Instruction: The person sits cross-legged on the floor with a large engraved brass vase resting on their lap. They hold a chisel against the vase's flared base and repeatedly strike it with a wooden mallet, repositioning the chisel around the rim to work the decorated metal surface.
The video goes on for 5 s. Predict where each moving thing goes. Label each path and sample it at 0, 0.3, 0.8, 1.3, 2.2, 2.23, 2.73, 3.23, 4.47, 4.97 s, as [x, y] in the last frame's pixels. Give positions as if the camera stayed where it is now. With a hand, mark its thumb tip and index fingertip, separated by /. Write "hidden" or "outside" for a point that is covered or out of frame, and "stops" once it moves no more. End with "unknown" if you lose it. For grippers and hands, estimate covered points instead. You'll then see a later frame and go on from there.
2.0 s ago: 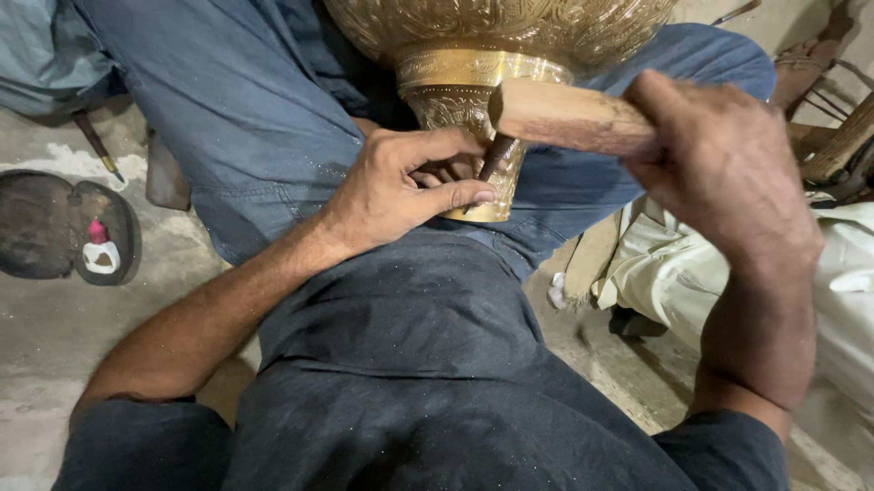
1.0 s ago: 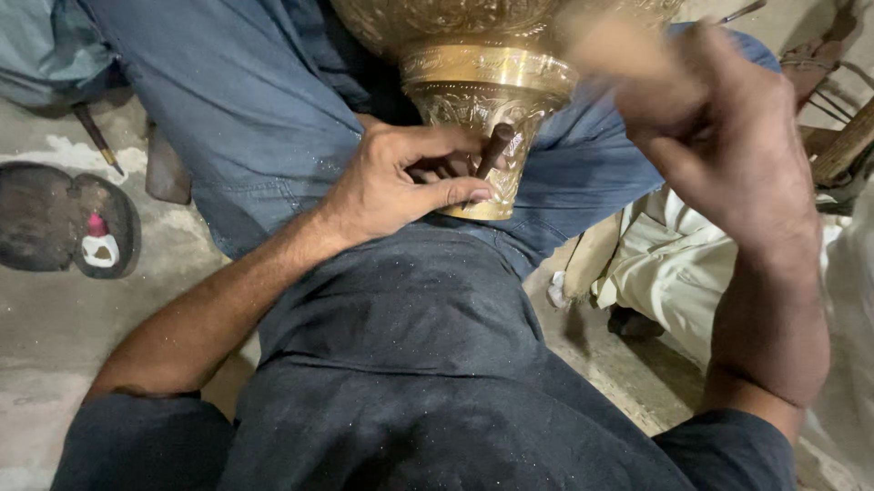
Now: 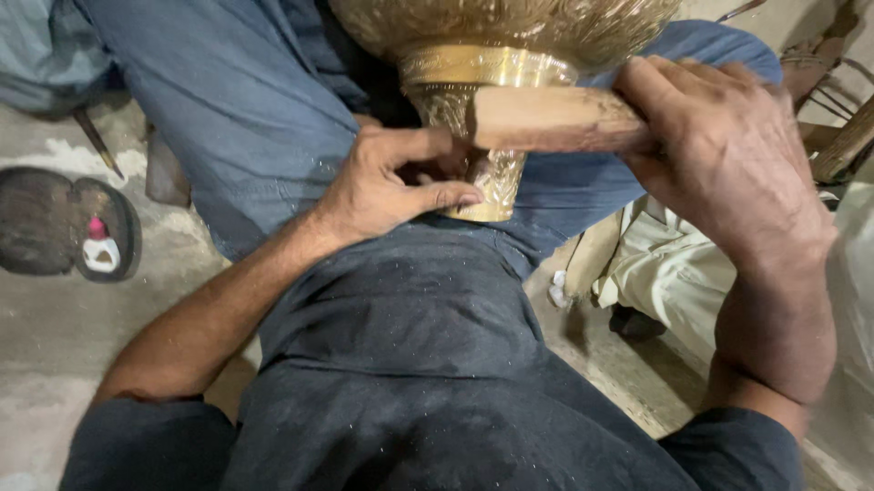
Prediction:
large engraved brass vase: [492, 38] [492, 38] [492, 38] [492, 38] outside outside outside outside hidden hidden
wooden stick mallet: [587, 120] [602, 88] [629, 69] [568, 122] [532, 243] stops
dark metal chisel: [464, 164] [471, 160] [465, 160] [452, 162] hidden hidden hidden outside hidden hidden
left hand: [469, 199]/[474, 164] [466, 197]/[474, 163] [464, 196]/[465, 171] [457, 194]/[457, 165] outside outside outside outside unknown
right hand: [613, 138]/[648, 86] [621, 128]/[644, 80] [613, 135]/[641, 74] [619, 136]/[644, 94] outside outside outside outside unknown

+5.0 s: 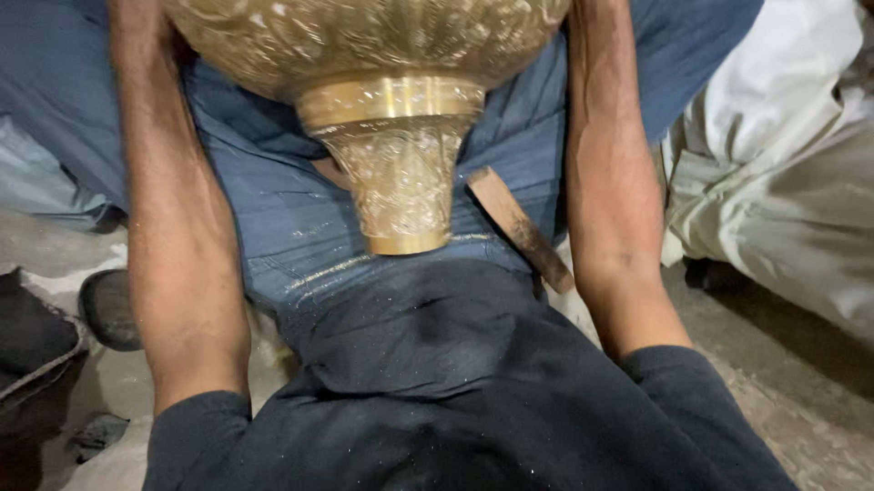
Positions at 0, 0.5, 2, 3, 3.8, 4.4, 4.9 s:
wooden stick mallet: [520, 229] [520, 229] [556, 140] [544, 152] [590, 111] [536, 141] [538, 137]
dark metal chisel: hidden [72, 25] [500, 173] [495, 171] [491, 169] [482, 169] [480, 167]

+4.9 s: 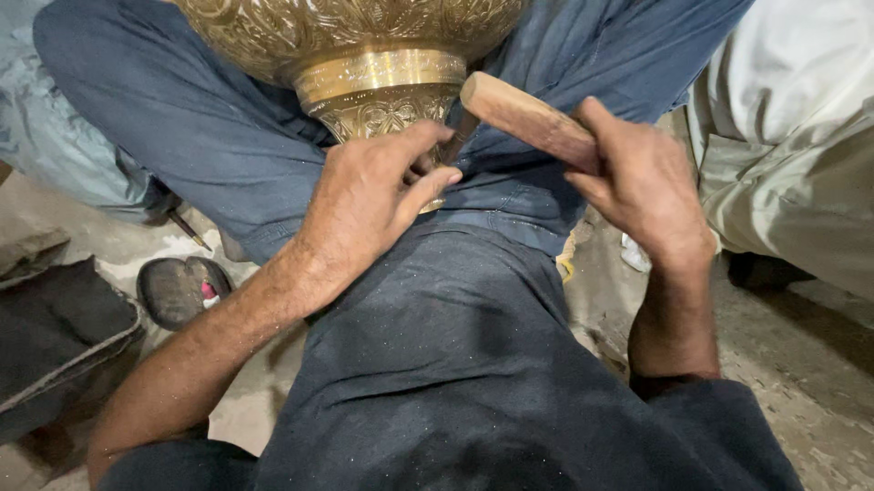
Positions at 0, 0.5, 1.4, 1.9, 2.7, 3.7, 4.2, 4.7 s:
wooden stick mallet: [541, 123] [541, 124] [531, 116] [540, 102] [524, 112] [521, 112] [545, 70] [531, 46]
dark metal chisel: [453, 143] [450, 148] [441, 147] [440, 145] [430, 152] [416, 156] [410, 151] [400, 155]
left hand: [456, 179]/[446, 142] [453, 180]/[443, 142] [441, 184]/[431, 143] [437, 183]/[427, 146] [433, 185]/[423, 140] [421, 188]/[411, 149] [412, 189]/[402, 149] [406, 189]/[396, 146]
right hand: [565, 175]/[586, 134] [564, 160]/[587, 122] [565, 156]/[584, 117] [561, 146]/[581, 95] [553, 138]/[572, 112] [549, 146]/[561, 107] [527, 123]/[551, 92] [513, 136]/[534, 71]

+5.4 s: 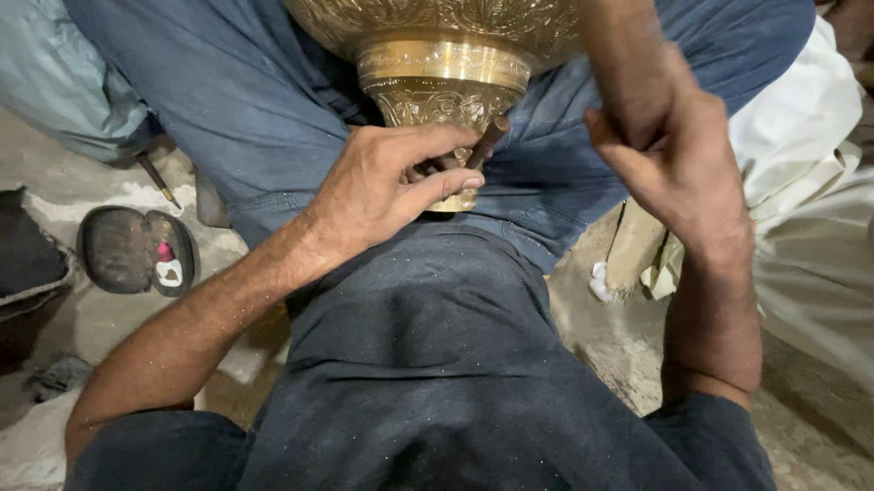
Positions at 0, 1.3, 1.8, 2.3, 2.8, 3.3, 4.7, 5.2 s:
wooden stick mallet: [631, 68] [620, 67] [628, 66] [631, 54] [600, 67] [595, 76] [565, 87] [551, 109]
dark metal chisel: [481, 150] [464, 147] [461, 148] [461, 147] [462, 146] [459, 149] [444, 149] [439, 150]
left hand: [476, 186]/[473, 140] [461, 183]/[455, 135] [457, 185]/[452, 138] [457, 184]/[454, 141] [454, 182]/[453, 140] [456, 184]/[456, 138] [438, 184]/[436, 136] [436, 186]/[434, 148]
right hand: [599, 130]/[628, 65] [587, 113]/[632, 92] [594, 131]/[632, 87] [591, 121]/[622, 57] [594, 146]/[607, 97] [588, 140]/[609, 98] [585, 146]/[600, 94] [587, 147]/[604, 101]

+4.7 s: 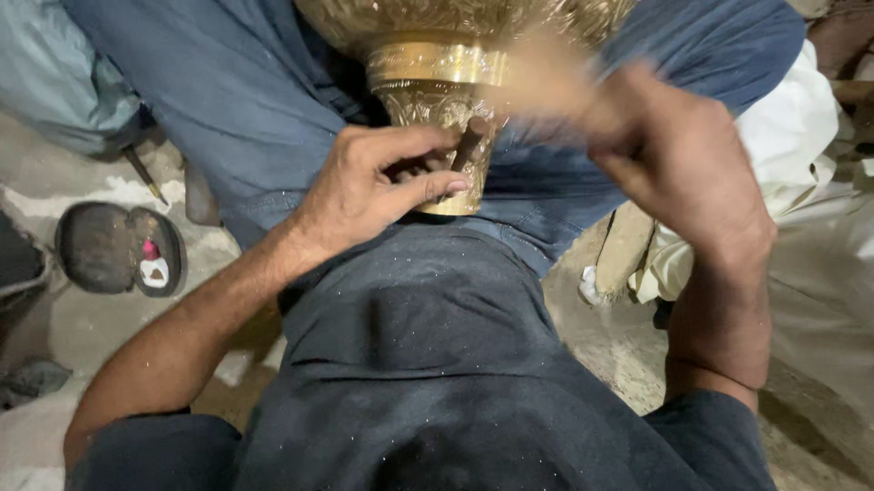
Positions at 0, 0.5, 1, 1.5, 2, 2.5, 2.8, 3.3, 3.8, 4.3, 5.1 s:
large engraved brass vase: [457, 27] [457, 27] [457, 27] [457, 27] [457, 27] [457, 27] [457, 27] [457, 27] [457, 27] [457, 27] outside
wooden stick mallet: [580, 95] [563, 116] [572, 104] [604, 67] [611, 53] [601, 51] [554, 112] [556, 109] [566, 79] [605, 48] [551, 227]
dark metal chisel: [464, 151] [458, 152] [456, 152] [452, 152] [449, 149] [446, 149] [440, 157] [437, 156] [431, 156] [431, 155] hidden
left hand: [458, 185]/[456, 138] [455, 187]/[453, 150] [454, 185]/[450, 147] [445, 186]/[446, 142] [444, 185]/[443, 148] [439, 186]/[441, 145] [439, 192]/[437, 154] [437, 190]/[435, 151] [430, 192]/[433, 148] [430, 189]/[428, 151] outside
right hand: [597, 153]/[615, 104] [597, 153]/[615, 111] [610, 122]/[620, 87] [599, 110]/[629, 76] [594, 108]/[640, 82] [586, 129]/[598, 84] [598, 135]/[612, 90] [585, 122]/[607, 83] [593, 120]/[614, 72] [593, 119]/[617, 73] outside

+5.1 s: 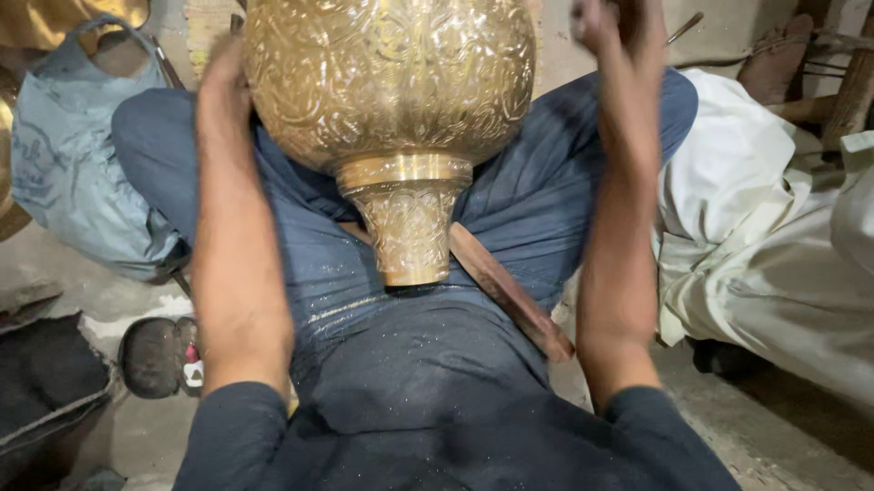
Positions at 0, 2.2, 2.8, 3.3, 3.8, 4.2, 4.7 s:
large engraved brass vase: [393, 79] [406, 137] stops
wooden stick mallet: [511, 292] [511, 292] [545, 244] [547, 218] [554, 225] [552, 219] [596, 189]
dark metal chisel: hidden [195, 98] [456, 235] [498, 234] [497, 228] stops
left hand: [259, 4]/[279, 9] [212, 85]/[203, 73] [464, 258]/[459, 227] [499, 258]/[493, 222] [500, 254]/[493, 219] stops
right hand: [576, 32]/[584, 25] [589, 80]/[595, 87] [544, 265]/[562, 255] [550, 263]/[572, 213] [568, 251]/[586, 221] [572, 250]/[585, 215] [569, 225]/[592, 203]

